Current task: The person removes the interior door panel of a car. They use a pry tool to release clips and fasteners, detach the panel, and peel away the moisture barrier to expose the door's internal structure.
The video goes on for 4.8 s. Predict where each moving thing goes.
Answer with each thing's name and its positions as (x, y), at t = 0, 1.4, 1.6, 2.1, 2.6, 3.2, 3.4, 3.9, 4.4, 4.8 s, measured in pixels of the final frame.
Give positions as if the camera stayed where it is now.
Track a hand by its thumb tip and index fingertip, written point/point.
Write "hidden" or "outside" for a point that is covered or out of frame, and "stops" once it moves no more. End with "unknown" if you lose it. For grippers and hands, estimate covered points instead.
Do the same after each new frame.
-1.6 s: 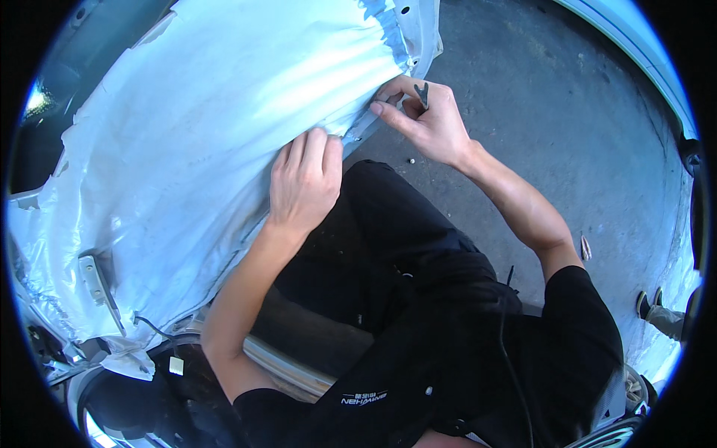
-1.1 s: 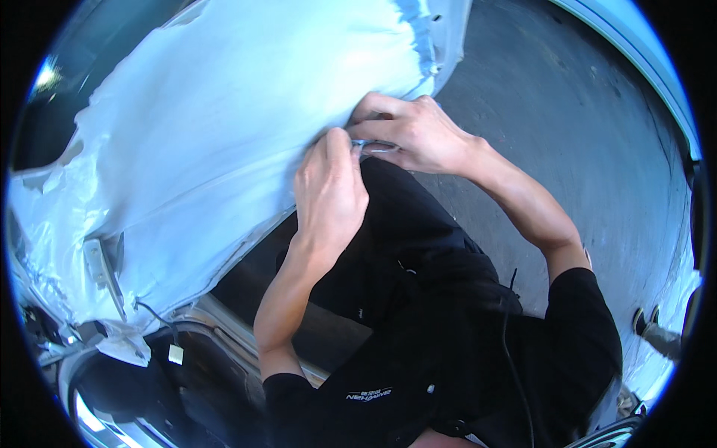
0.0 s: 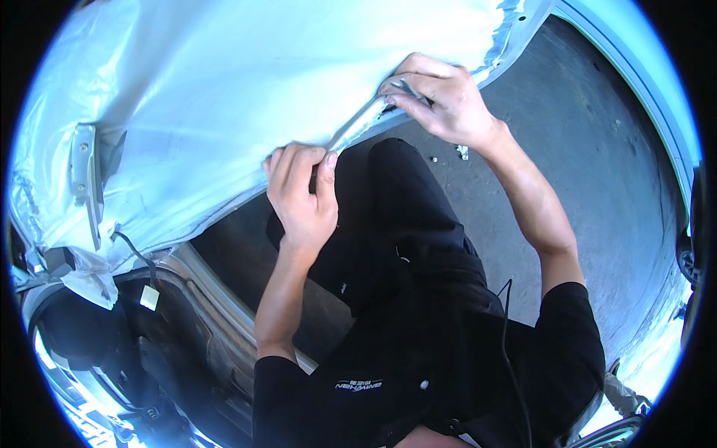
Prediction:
white plastic moisture barrier sheet: (247, 95) (234, 148) (248, 150) (252, 121) (249, 113) (246, 112) (241, 113) (230, 115) (246, 103) (226, 118)
blue-handled pry tool: (414, 94) (292, 236) (303, 244) (303, 235) (296, 238) (287, 241) (276, 235) (229, 280) (290, 189) (277, 185)
torn scrap of white plastic: hidden hidden hidden hidden hidden hidden hidden (219, 286) (284, 186) (269, 180)
left hand: (332, 153)/(325, 158) (243, 217)/(247, 213) (252, 201)/(247, 194) (242, 203)/(248, 188) (236, 207)/(244, 205) (231, 209)/(241, 205) (228, 201)/(236, 193) (222, 216)/(225, 210) (234, 217)/(235, 217) (206, 236)/(207, 223)
right hand: (393, 99)/(389, 90) (256, 189)/(256, 197) (271, 207)/(272, 207) (275, 211)/(278, 210) (265, 188)/(270, 181) (248, 194)/(257, 194) (244, 190)/(249, 187) (213, 301)/(224, 296) (272, 197)/(287, 189) (280, 179)/(278, 169)

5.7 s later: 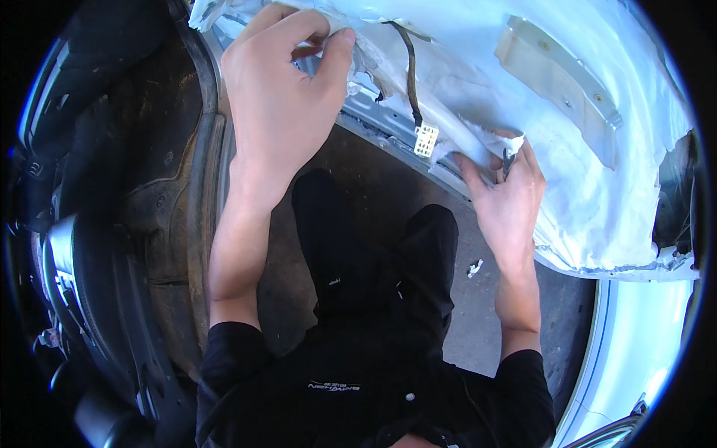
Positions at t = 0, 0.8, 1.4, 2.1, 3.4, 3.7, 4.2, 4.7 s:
white plastic moisture barrier sheet: (470, 84) (469, 70) (525, 107) (524, 142) (586, 119) (592, 167) (595, 181) (584, 190)
blue-handled pry tool: (507, 164) (519, 188) (599, 246) hidden (634, 302) (587, 320) (612, 286) (614, 294)
torn scrap of white plastic: (511, 144) (508, 172) (605, 224) (570, 253) hidden hidden hidden hidden
left hand: (344, 34)/(322, 38) (346, 82)/(360, 46) (363, 8)/outside unknown
right hand: (469, 156)/(490, 138) (487, 175)/(499, 167) (574, 213)/(590, 214) (547, 251)/(573, 239) (656, 249)/(665, 238) (580, 279)/(587, 267) (613, 260)/(613, 277) (616, 271)/(609, 272)

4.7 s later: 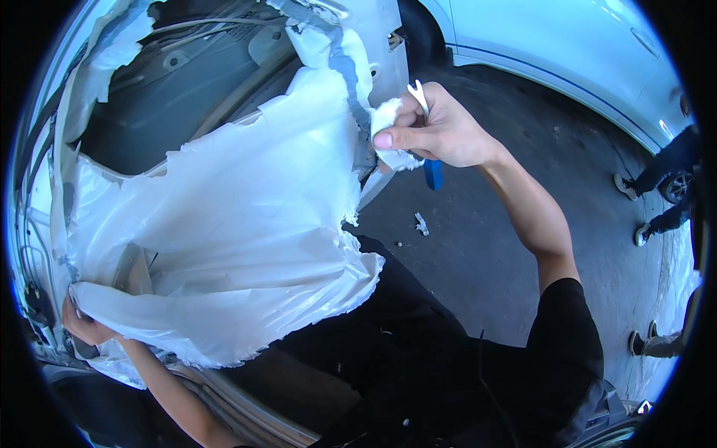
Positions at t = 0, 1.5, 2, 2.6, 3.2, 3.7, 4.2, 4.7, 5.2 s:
white plastic moisture barrier sheet: (235, 224) (141, 269) (136, 318) (130, 302) (140, 322) (140, 263) (169, 261) (188, 268) (172, 274)
blue-handled pry tool: (429, 143) (278, 179) (302, 197) (318, 123) (306, 123) (295, 122) (289, 123) (280, 138) (342, 159)
left hand: (83, 290)/(69, 293) (140, 364)/(129, 358) (169, 384)/(171, 399) (184, 360)/(176, 363) (209, 389)/(201, 410) (137, 327)/(124, 320) (156, 354)/(129, 359) (243, 320)/(223, 315) (291, 292)/(284, 282)
right hand: (378, 147)/(390, 146) (265, 198)/(285, 189) (282, 222)/(312, 193) (306, 138)/(330, 132) (297, 129)/(323, 127) (274, 147)/(308, 141) (267, 157)/(298, 145) (259, 168)/(298, 156) (302, 139)/(345, 151)

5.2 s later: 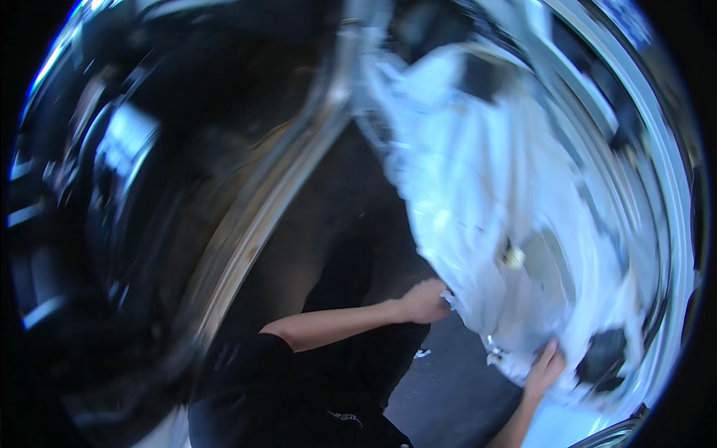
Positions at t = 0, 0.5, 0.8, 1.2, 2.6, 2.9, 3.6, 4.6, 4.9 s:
white plastic moisture barrier sheet: (504, 218) (515, 230) (534, 274) stops
blue-handled pry tool: (542, 366) (520, 390) (506, 404) (498, 396) outside outside outside outside outside
black interior door panel: hidden (213, 445) (213, 445) (213, 445) outside outside outside outside outside
left hand: (452, 307)/(457, 298) (362, 406)/(357, 403) outside outside outside outside outside outside outside
right hand: (556, 340)/(539, 356) (537, 338)/(530, 359) (505, 353)/(500, 377) (487, 355)/(485, 371) outside outside outside unknown

